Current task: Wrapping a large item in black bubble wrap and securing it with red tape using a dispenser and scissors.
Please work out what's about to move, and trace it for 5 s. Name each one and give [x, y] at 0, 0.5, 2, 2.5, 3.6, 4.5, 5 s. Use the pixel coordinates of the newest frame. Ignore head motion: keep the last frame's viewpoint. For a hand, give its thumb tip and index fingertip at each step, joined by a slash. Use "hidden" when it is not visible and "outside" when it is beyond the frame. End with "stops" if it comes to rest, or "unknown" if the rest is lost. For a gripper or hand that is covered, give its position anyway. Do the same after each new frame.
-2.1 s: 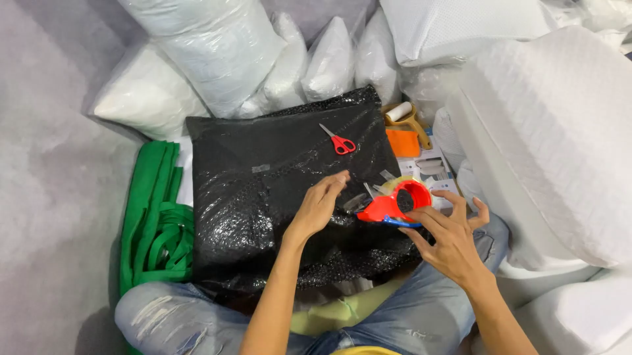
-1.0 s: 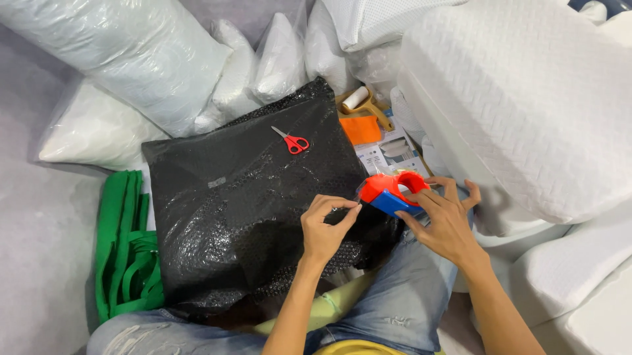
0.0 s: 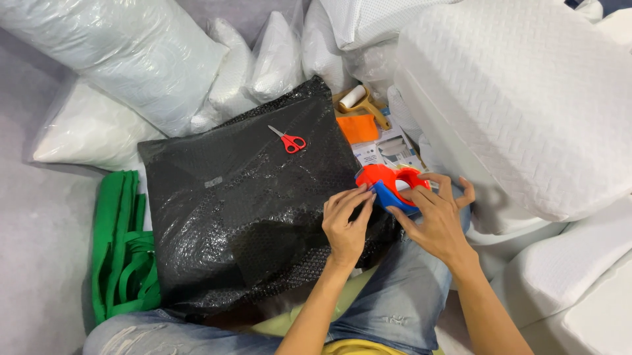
red and blue tape dispenser: [393, 187] [399, 176] [398, 165] [390, 174] stops
black bubble wrap around a large item: [255, 202] [255, 202] [252, 207] [249, 209] [252, 218] stops
left hand: [374, 194]/[371, 190] [373, 205]/[365, 196] [282, 282]/[280, 294] [244, 278]/[235, 285] [182, 328]/[157, 324] [191, 343]/[152, 322] [184, 338]/[146, 316]
right hand: [387, 206]/[395, 198] [387, 190]/[400, 185] [385, 180]/[401, 175] [357, 212]/[360, 212] [258, 294]/[246, 288] [254, 295]/[250, 292] [246, 314]/[241, 307]

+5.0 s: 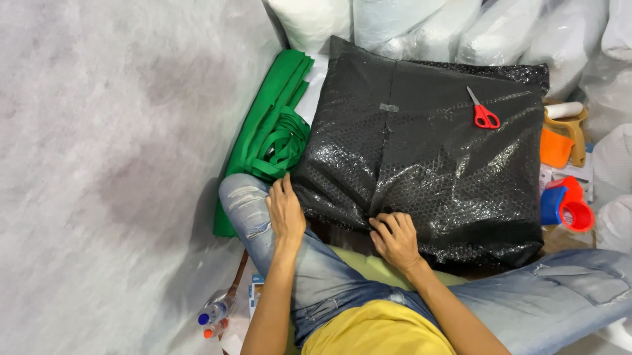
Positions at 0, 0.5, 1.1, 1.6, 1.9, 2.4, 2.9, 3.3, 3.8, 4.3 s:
left hand: [296, 211]/[287, 176] [296, 213]/[289, 179] [313, 211]/[309, 183] [329, 212]/[315, 181] [332, 213]/[308, 184] [313, 184]/[308, 186] [311, 181]/[304, 180] [311, 185]/[303, 177] [311, 184]/[303, 180] [316, 188]/[307, 178]

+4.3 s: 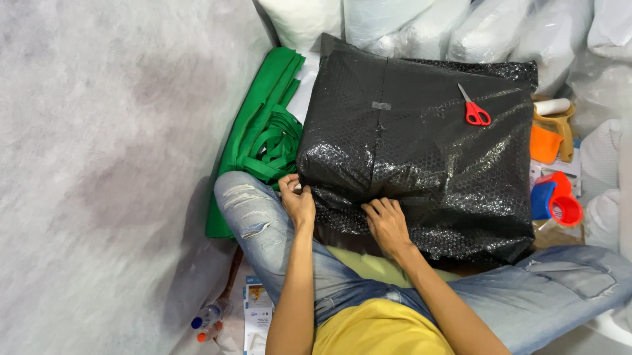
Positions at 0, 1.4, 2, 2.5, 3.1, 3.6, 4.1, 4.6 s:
left hand: [308, 186]/[299, 176] [297, 180]/[296, 171] [295, 183]/[293, 174] [296, 183]/[294, 172] [297, 184]/[296, 172] [299, 182]/[300, 176] stops
right hand: [367, 212]/[362, 207] [321, 218]/[311, 207] [320, 223]/[311, 218] [323, 210]/[320, 202] [315, 212]/[314, 206] [317, 212]/[332, 195] [315, 216]/[312, 207] [325, 200]/[322, 195]

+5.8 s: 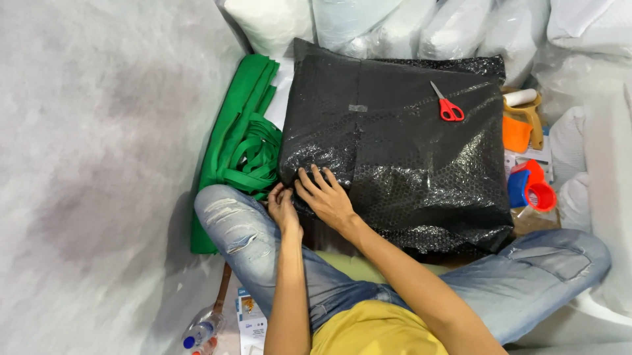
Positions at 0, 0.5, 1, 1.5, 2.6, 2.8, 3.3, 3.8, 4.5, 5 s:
black bubble wrap around a large item: [395, 149] [396, 152] [398, 153] [398, 152] [396, 146] [398, 145] [396, 146] [396, 135] [390, 130] [388, 129]
left hand: [290, 189]/[282, 183] [291, 193]/[283, 189] [292, 199]/[285, 196] [302, 199]/[294, 194] [307, 191]/[299, 186] [307, 193]/[299, 186] [317, 193]/[306, 189] [356, 195]/[324, 189] [352, 192]/[317, 183] [352, 193]/[318, 183]
right hand: [304, 187]/[297, 181] [310, 187]/[291, 182] [304, 192]/[284, 184] [304, 193]/[285, 184] [356, 216]/[358, 200] [355, 214]/[354, 202] [358, 203]/[356, 199] [363, 204]/[358, 195] [474, 244]/[489, 223] [481, 228]/[484, 221]

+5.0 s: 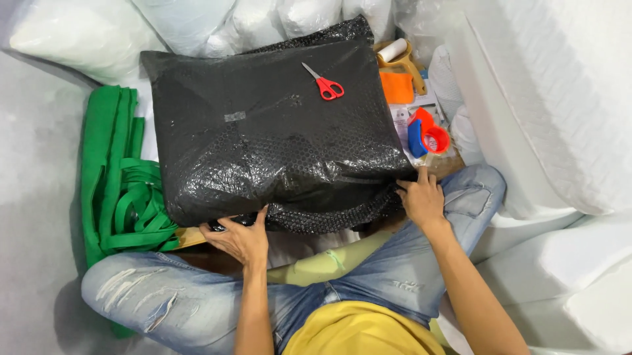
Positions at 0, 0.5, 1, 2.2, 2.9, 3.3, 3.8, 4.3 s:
right hand: [398, 194]/[399, 185] [397, 176]/[414, 170] [396, 177]/[410, 178] [417, 213]/[420, 204] [407, 212]/[411, 196] [403, 210]/[408, 189] [396, 213]/[400, 194] [388, 210]/[394, 194]

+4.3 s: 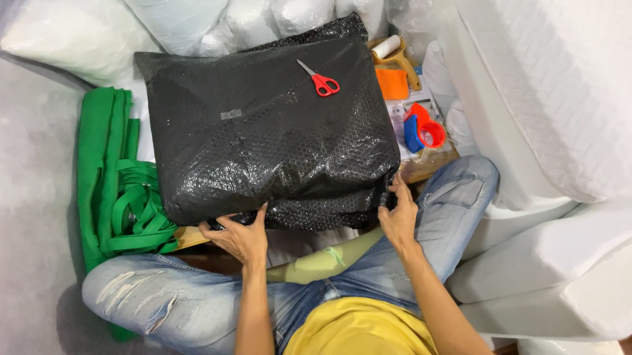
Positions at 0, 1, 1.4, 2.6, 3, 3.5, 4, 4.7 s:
right hand: [384, 206]/[389, 191] [382, 171]/[387, 171] [382, 170]/[386, 169] [384, 175]/[395, 166] [376, 176]/[390, 165] [379, 175]/[395, 167] [376, 176]/[380, 171] [359, 182]/[379, 173]

